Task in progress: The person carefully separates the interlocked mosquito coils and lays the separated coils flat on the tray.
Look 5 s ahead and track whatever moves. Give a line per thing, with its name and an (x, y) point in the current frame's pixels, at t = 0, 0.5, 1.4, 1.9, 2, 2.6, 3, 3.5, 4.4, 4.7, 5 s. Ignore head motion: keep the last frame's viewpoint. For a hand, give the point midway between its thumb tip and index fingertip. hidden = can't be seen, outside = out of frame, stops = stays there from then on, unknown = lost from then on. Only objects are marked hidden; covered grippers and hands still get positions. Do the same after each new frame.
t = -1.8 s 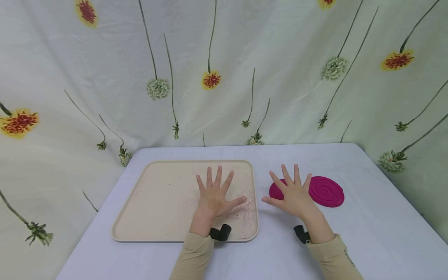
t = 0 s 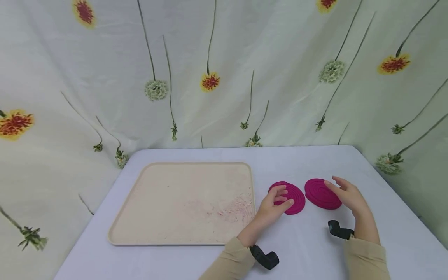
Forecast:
pink interlocked mosquito coil pair: (323, 194) (323, 194) (324, 193) (317, 184) (311, 182) (279, 177) (265, 178) (263, 179) (264, 178) (264, 179) (265, 175)
left hand: (281, 193) (293, 197) (298, 198) (288, 194) (284, 190) (248, 182) (233, 175) (231, 174) (235, 172) (250, 176) (252, 171)
right hand: (320, 179) (326, 182) (330, 186) (322, 173) (317, 172) (284, 170) (273, 178) (273, 182) (267, 177) (263, 176) (264, 174)

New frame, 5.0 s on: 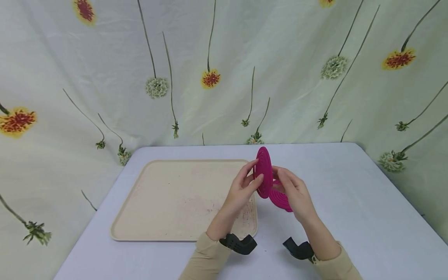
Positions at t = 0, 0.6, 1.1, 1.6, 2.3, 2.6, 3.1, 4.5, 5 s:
pink interlocked mosquito coil pair: (264, 173) (264, 176) (264, 180) (266, 185) (266, 185) (266, 185) (270, 186) (268, 190) (267, 190)
left hand: (252, 168) (252, 173) (253, 178) (256, 180) (256, 184) (257, 181) stops
right hand: (264, 171) (258, 176) (258, 179) stops

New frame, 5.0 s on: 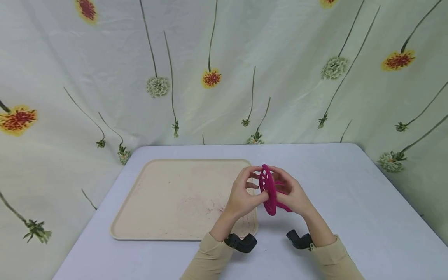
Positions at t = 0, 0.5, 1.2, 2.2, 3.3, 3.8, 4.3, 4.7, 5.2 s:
pink interlocked mosquito coil pair: (268, 190) (268, 190) (269, 189) (263, 197) (262, 190) (264, 177) (267, 166) (267, 194) (268, 185)
left hand: (257, 179) (258, 180) (254, 178) (235, 189) (237, 186) (239, 174) (241, 164) (243, 186) (243, 177)
right hand: (258, 180) (259, 180) (263, 178) (274, 190) (272, 185) (269, 175) (274, 167) (271, 187) (271, 177)

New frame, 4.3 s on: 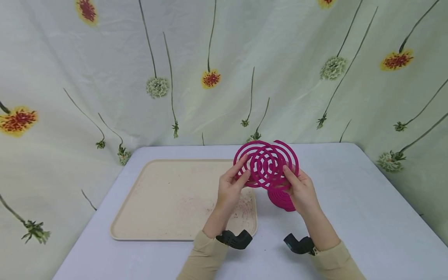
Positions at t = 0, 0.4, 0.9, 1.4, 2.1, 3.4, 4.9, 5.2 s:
pink interlocked mosquito coil pair: (266, 166) (267, 194) (267, 185) (269, 179) (270, 174) (270, 193) (272, 180) (273, 177)
left hand: (240, 164) (242, 186) (242, 176) (242, 171) (241, 166) (245, 180) (243, 169) (244, 166)
right hand: (273, 167) (270, 187) (270, 177) (272, 172) (276, 167) (272, 180) (280, 168) (282, 164)

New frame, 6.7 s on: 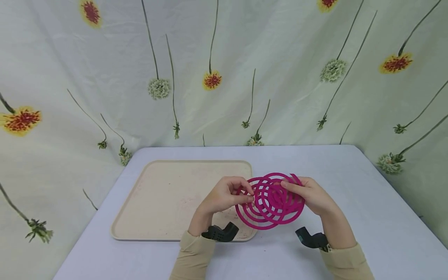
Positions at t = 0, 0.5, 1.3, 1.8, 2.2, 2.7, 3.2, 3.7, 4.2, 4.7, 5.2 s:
pink interlocked mosquito coil pair: (270, 201) (268, 193) (271, 178) (277, 201) (274, 199) (271, 180) (268, 200) (271, 173) (265, 198) (266, 184) (268, 165)
left hand: (244, 196) (243, 186) (241, 175) (249, 198) (248, 190) (243, 183) (243, 195) (240, 174) (240, 191) (240, 178) (237, 165)
right hand: (271, 188) (269, 179) (279, 167) (280, 190) (275, 186) (279, 168) (275, 191) (279, 169) (277, 193) (276, 182) (276, 168)

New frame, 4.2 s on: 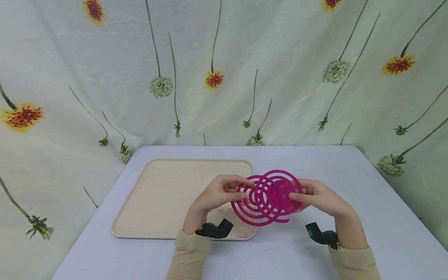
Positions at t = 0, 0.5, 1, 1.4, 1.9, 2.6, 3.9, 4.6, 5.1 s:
pink interlocked mosquito coil pair: (267, 198) (268, 184) (270, 165) (267, 182) (271, 187) (273, 174) (270, 176) (268, 187) (269, 167)
left hand: (241, 190) (241, 177) (239, 165) (237, 179) (243, 182) (242, 172) (241, 171) (239, 181) (242, 171)
right hand: (278, 192) (278, 181) (278, 167) (275, 177) (280, 176) (284, 166) (282, 165) (280, 188) (278, 174)

